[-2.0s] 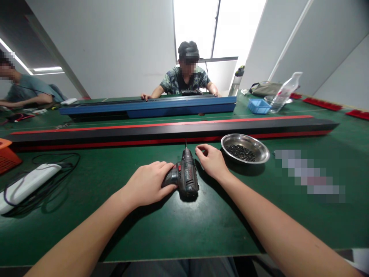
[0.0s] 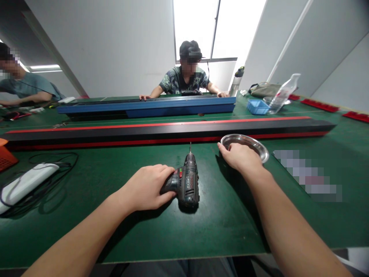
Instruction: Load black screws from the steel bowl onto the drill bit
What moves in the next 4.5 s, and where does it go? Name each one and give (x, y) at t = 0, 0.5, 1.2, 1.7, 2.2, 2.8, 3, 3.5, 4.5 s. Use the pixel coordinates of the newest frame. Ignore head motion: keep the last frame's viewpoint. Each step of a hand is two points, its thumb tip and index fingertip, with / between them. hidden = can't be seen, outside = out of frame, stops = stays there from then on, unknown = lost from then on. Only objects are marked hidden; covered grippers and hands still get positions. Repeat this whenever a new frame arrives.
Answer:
black cordless drill: (186, 182) (186, 183) (186, 184) (186, 183) (186, 183) (187, 184) (186, 189) (187, 199) (187, 199)
small black screw: hidden hidden hidden hidden hidden (203, 143) (202, 145) (200, 149) (200, 150)
left hand: (173, 192)/(176, 176) (173, 193)/(176, 177) (173, 193)/(176, 177) (173, 192)/(176, 177) (173, 193)/(176, 177) (173, 195)/(176, 178) (172, 199)/(177, 182) (170, 208)/(177, 190) (170, 207)/(177, 190)
right hand: (219, 144)/(228, 155) (218, 144)/(227, 156) (222, 143)/(226, 152) (223, 143)/(225, 152) (225, 142)/(224, 145) (202, 148)/(203, 145) (201, 149)/(202, 147) (201, 147)/(201, 145) (202, 145)/(200, 147)

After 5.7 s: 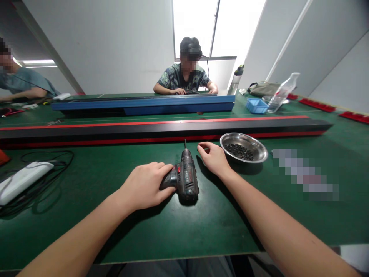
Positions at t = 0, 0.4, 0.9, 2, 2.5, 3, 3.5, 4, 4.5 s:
black cordless drill: (185, 177) (185, 174) (185, 174) (186, 175) (185, 167) (185, 166) (185, 170) stops
left hand: (174, 187)/(174, 173) (174, 183)/(173, 170) (174, 183)/(172, 172) (173, 183)/(173, 170) (174, 177)/(178, 163) (169, 174)/(170, 170) (173, 176)/(176, 167) (174, 179)/(177, 163) (173, 179)/(178, 162)
right hand: (199, 147)/(196, 147) (198, 148)/(196, 148) (198, 149)/(197, 150) (195, 149)/(196, 150) (199, 157)/(201, 162) (198, 158)/(200, 164) (195, 157)/(196, 164) (215, 141)/(212, 136) (236, 144)/(238, 153)

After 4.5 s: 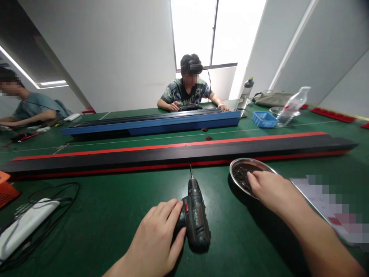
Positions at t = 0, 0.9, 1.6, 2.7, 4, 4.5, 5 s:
black cordless drill: (194, 215) (194, 215) (194, 215) (194, 215) (193, 233) (192, 230) (192, 216)
small black screw: hidden hidden (243, 174) (219, 179) (194, 173) (194, 172) (190, 166)
left hand: (181, 228)/(185, 204) (181, 229)/(185, 205) (180, 229)/(184, 205) (177, 229)/(181, 206) (170, 248)/(180, 228) (173, 250)/(180, 222) (174, 229)/(180, 205)
right hand: (248, 175)/(251, 184) (240, 178)/(243, 186) (247, 176)/(243, 171) (222, 180)/(221, 180) (198, 162)/(195, 172) (200, 160)/(192, 172) (198, 162)/(193, 166)

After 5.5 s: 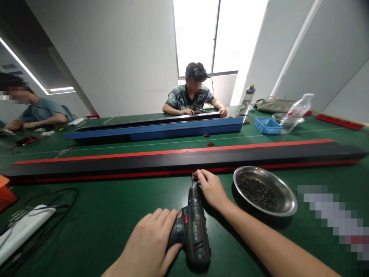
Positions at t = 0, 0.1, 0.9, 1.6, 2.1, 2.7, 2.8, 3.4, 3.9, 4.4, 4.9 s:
black cordless drill: (193, 227) (193, 226) (193, 226) (195, 227) (194, 227) (194, 228) (194, 227) (194, 227) (192, 244) (193, 243) (193, 241)
left hand: (176, 241)/(180, 216) (176, 241)/(180, 217) (176, 242)/(181, 216) (175, 242)/(181, 214) (175, 242)/(181, 214) (175, 243)/(180, 213) (175, 243)/(180, 213) (175, 242)/(180, 213) (170, 269)/(180, 238) (174, 264)/(180, 236) (182, 264)/(180, 243)
right hand: (197, 171)/(193, 177) (197, 171)/(193, 179) (197, 173)/(193, 178) (250, 170)/(249, 177) (249, 188)/(249, 197) (252, 195)/(243, 186) (254, 194)/(243, 187) (247, 182)/(245, 181) (195, 177)/(194, 179) stops

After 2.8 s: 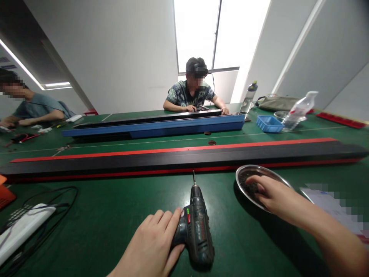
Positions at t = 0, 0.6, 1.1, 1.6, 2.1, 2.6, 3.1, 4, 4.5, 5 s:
black cordless drill: (197, 226) (197, 226) (196, 244) stops
left hand: (178, 243)/(183, 212) (178, 241)/(183, 212) (174, 269)/(184, 237) (178, 264)/(183, 236) (186, 264)/(184, 242) (188, 261)/(184, 241) (188, 266)/(186, 235) (185, 269)/(183, 231) (184, 272)/(185, 231) (185, 272)/(183, 231)
right hand: (257, 194)/(245, 186) (250, 181)/(248, 180) (198, 176)/(197, 179) (198, 173)/(196, 176) (197, 175)/(195, 177) stops

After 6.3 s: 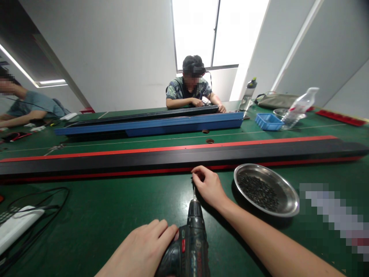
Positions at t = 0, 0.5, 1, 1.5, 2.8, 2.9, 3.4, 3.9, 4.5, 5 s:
black cordless drill: (191, 246) (191, 246) (192, 247) (192, 247) (193, 240) (193, 237) (192, 231) stops
small black screw: (193, 178) (194, 178) (194, 178) (194, 178) (193, 172) (193, 171) stops
left hand: outside/(179, 234) outside/(178, 233) outside/(178, 236) outside/(178, 233) (174, 260)/(179, 225) (172, 255)/(179, 223) (173, 247)/(179, 218) stops
right hand: (194, 175)/(191, 175) (197, 168)/(192, 175) (197, 168)/(192, 178) (196, 168)/(192, 179) (195, 169)/(191, 170) (196, 169)/(192, 170) (196, 171)/(190, 173) stops

